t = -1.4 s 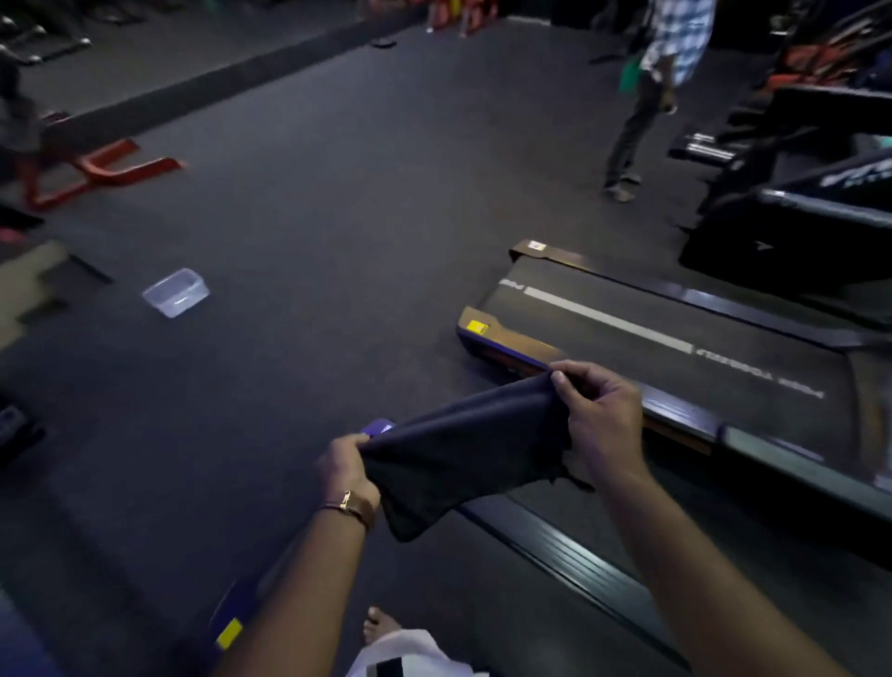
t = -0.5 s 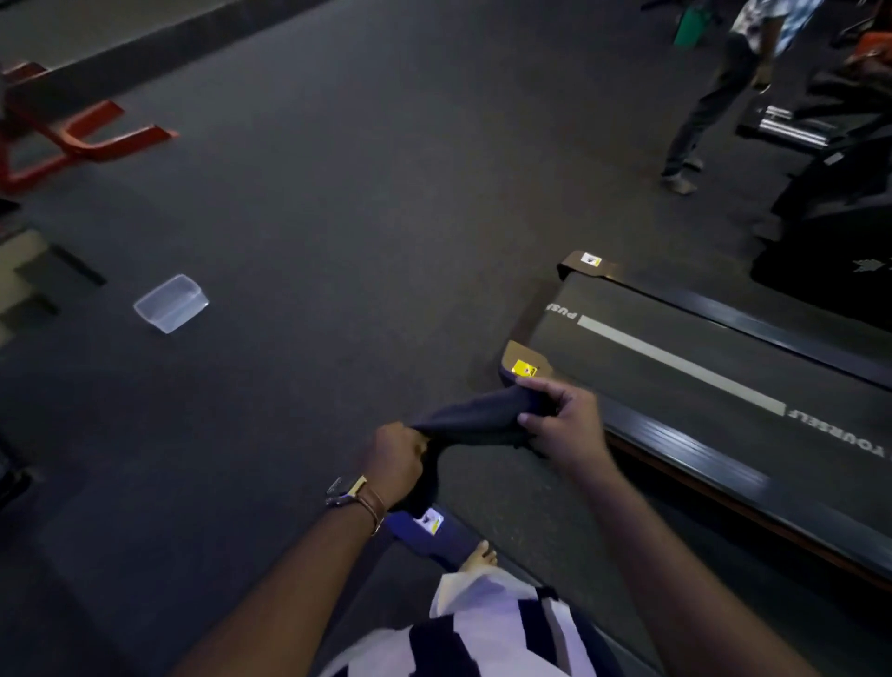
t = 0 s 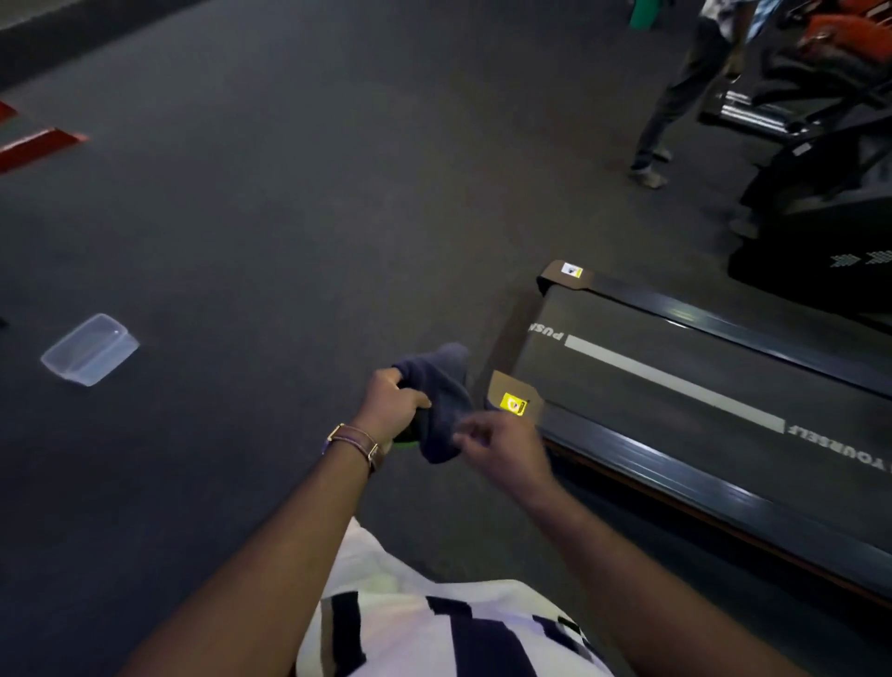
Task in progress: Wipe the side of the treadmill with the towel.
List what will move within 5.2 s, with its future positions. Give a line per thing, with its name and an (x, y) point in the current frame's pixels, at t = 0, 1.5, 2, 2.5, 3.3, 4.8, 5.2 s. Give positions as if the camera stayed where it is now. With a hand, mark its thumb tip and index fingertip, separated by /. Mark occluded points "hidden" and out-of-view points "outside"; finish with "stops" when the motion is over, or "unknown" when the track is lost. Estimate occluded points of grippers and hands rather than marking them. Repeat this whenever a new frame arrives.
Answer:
grey and green towel: (436, 398) (610, 176) (708, 177) (851, 223) outside outside outside
left hand: (427, 399)/(425, 385) (600, 161)/(627, 165) (695, 175)/(727, 190) (883, 210)/(873, 228) outside outside outside
right hand: (458, 423)/(462, 402) (615, 197)/(624, 194) (723, 163)/(717, 177) (848, 225)/(847, 232) outside outside outside

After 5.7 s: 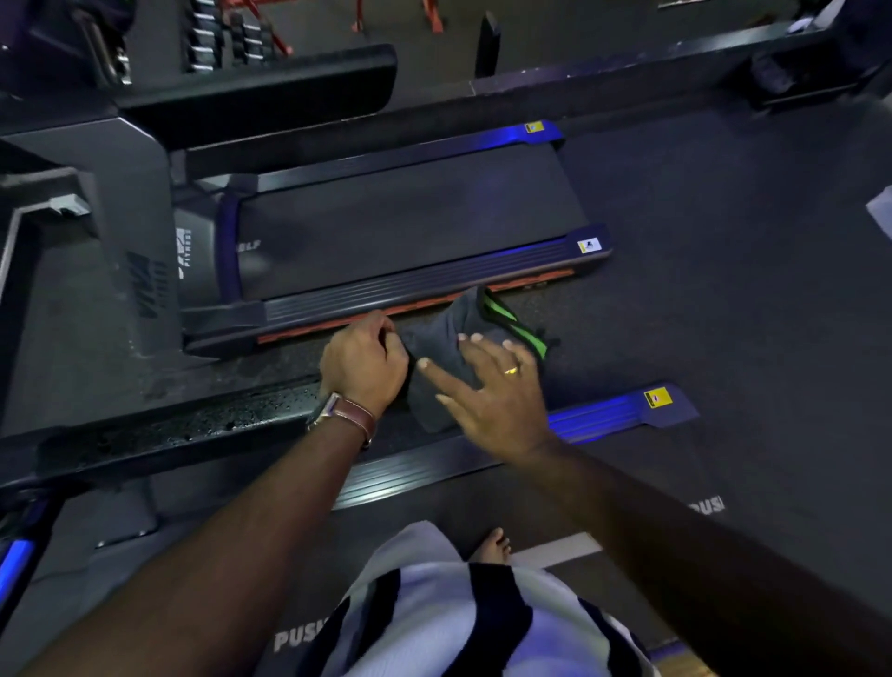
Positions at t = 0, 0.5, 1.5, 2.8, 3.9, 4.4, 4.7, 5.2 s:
grey and green towel: (463, 346) (461, 338) (453, 350) (441, 361) (451, 368) (462, 384) (478, 378) (474, 414)
left hand: (388, 335)/(394, 336) (392, 341)/(396, 337) (388, 350)/(394, 335) (380, 336)/(383, 311) (429, 341)/(414, 349) (428, 333)/(412, 345) (438, 334)/(415, 350) (443, 335)/(413, 359)
right hand: (441, 385)/(431, 355) (451, 346)/(454, 325) (429, 338)/(450, 331) (413, 344)/(423, 355) (495, 363)/(502, 378) (481, 386)/(494, 389) (492, 381)/(485, 375) (527, 393)/(477, 372)

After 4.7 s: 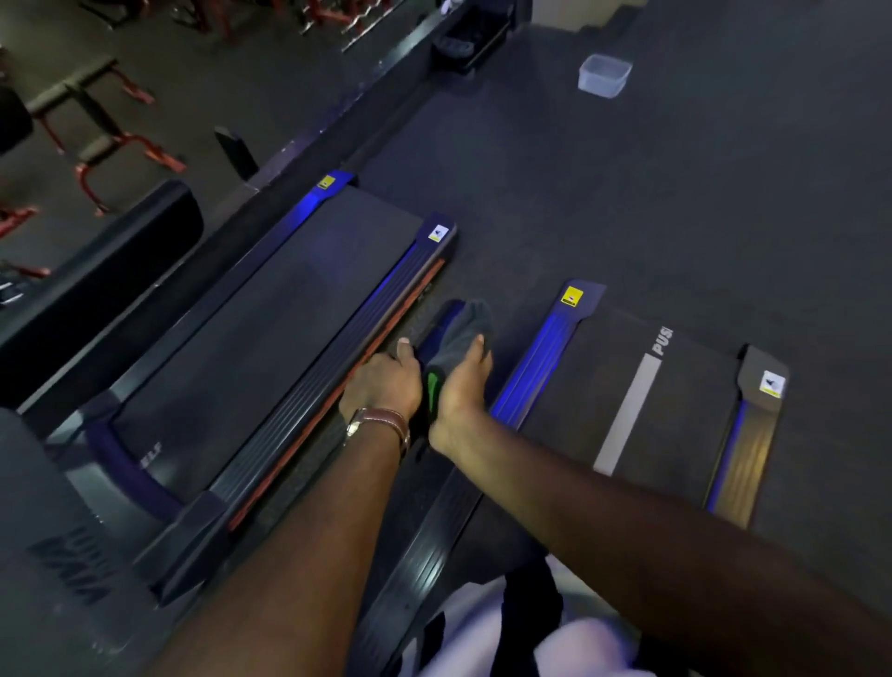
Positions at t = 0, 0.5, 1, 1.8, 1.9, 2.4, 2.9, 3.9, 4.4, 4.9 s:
grey and green towel: (456, 349) (474, 377) (470, 336) (492, 355) (470, 316) (419, 330) (448, 319) (408, 348) (410, 380) (411, 400)
left hand: (403, 336)/(393, 369) (407, 334)/(397, 376) (408, 334)/(395, 381) (407, 335)/(394, 381) (406, 336)/(394, 382) (368, 355)/(385, 364) (306, 445)/(308, 462) (294, 442)/(299, 464) stops
right hand: (468, 338)/(457, 346) (497, 328)/(450, 349) (479, 310)/(460, 300) (452, 301)/(439, 319) (435, 301)/(429, 312) (430, 354)/(422, 350) (388, 340)/(400, 345) (364, 397)/(388, 398) (340, 411)/(356, 407) (344, 433)/(346, 417)

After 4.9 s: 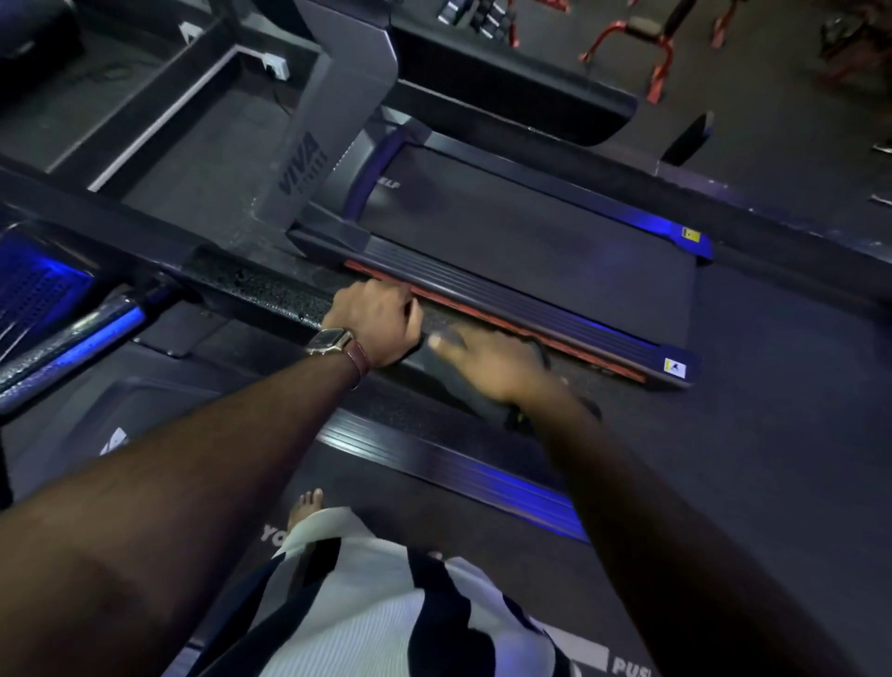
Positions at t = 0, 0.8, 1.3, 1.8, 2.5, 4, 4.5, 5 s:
grey and green towel: (481, 391) (529, 381) (504, 390) (441, 390) (401, 381) hidden hidden (442, 442)
right hand: (436, 337)/(451, 334) (464, 320)/(490, 347) (411, 384)/(463, 353) (438, 362)/(480, 406) (461, 395)/(428, 380) unknown

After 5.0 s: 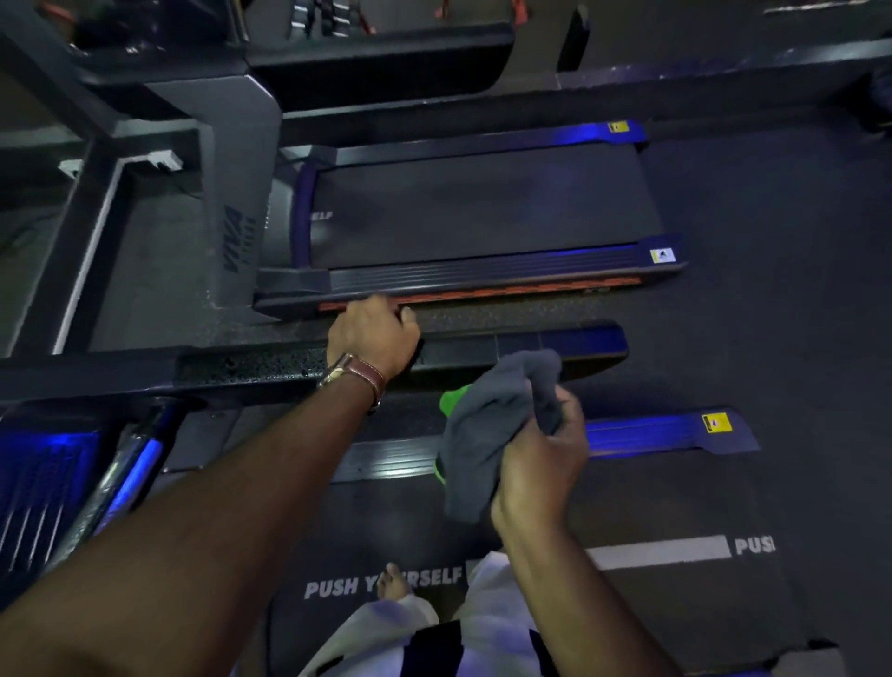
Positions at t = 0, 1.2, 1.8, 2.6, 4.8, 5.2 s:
grey and green towel: (491, 426) (409, 344) (359, 352) (316, 369) hidden (339, 332)
left hand: (405, 304)/(394, 314) (267, 317)/(265, 334) (254, 320)/(252, 345) (148, 398)/(116, 419) (186, 437)/(152, 438) (178, 439)/(148, 439)
right hand: (535, 404)/(543, 396) (371, 330)/(356, 340) (352, 356)/(314, 343) (355, 398)/(281, 400) unknown

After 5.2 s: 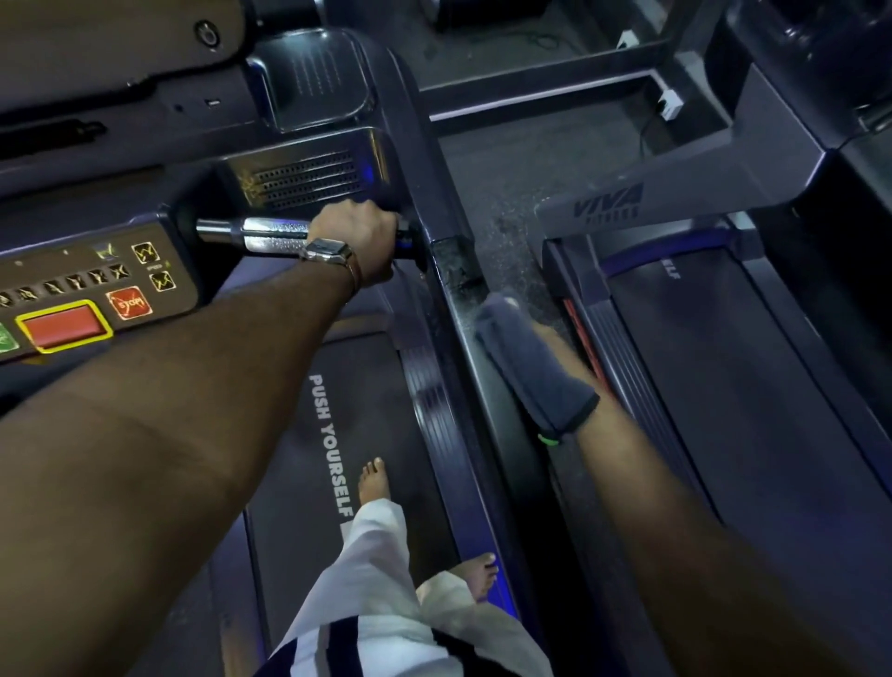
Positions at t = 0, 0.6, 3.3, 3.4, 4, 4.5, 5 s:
grey and green towel: (534, 368) (529, 390) (504, 331) (483, 315) (474, 305) (454, 298) (462, 317)
left hand: (387, 264)/(381, 240) (383, 263)/(378, 239) (401, 243)/(401, 242) (402, 246)/(403, 244) (403, 239)/(404, 243) (402, 245)/(403, 247) (399, 247)/(400, 248)
right hand: (532, 363)/(536, 340) (470, 334)/(481, 342) (421, 325)/(468, 279) (435, 313)/(493, 264) (421, 310)/(485, 255) (423, 298)/(495, 267) (415, 310)/(476, 284)

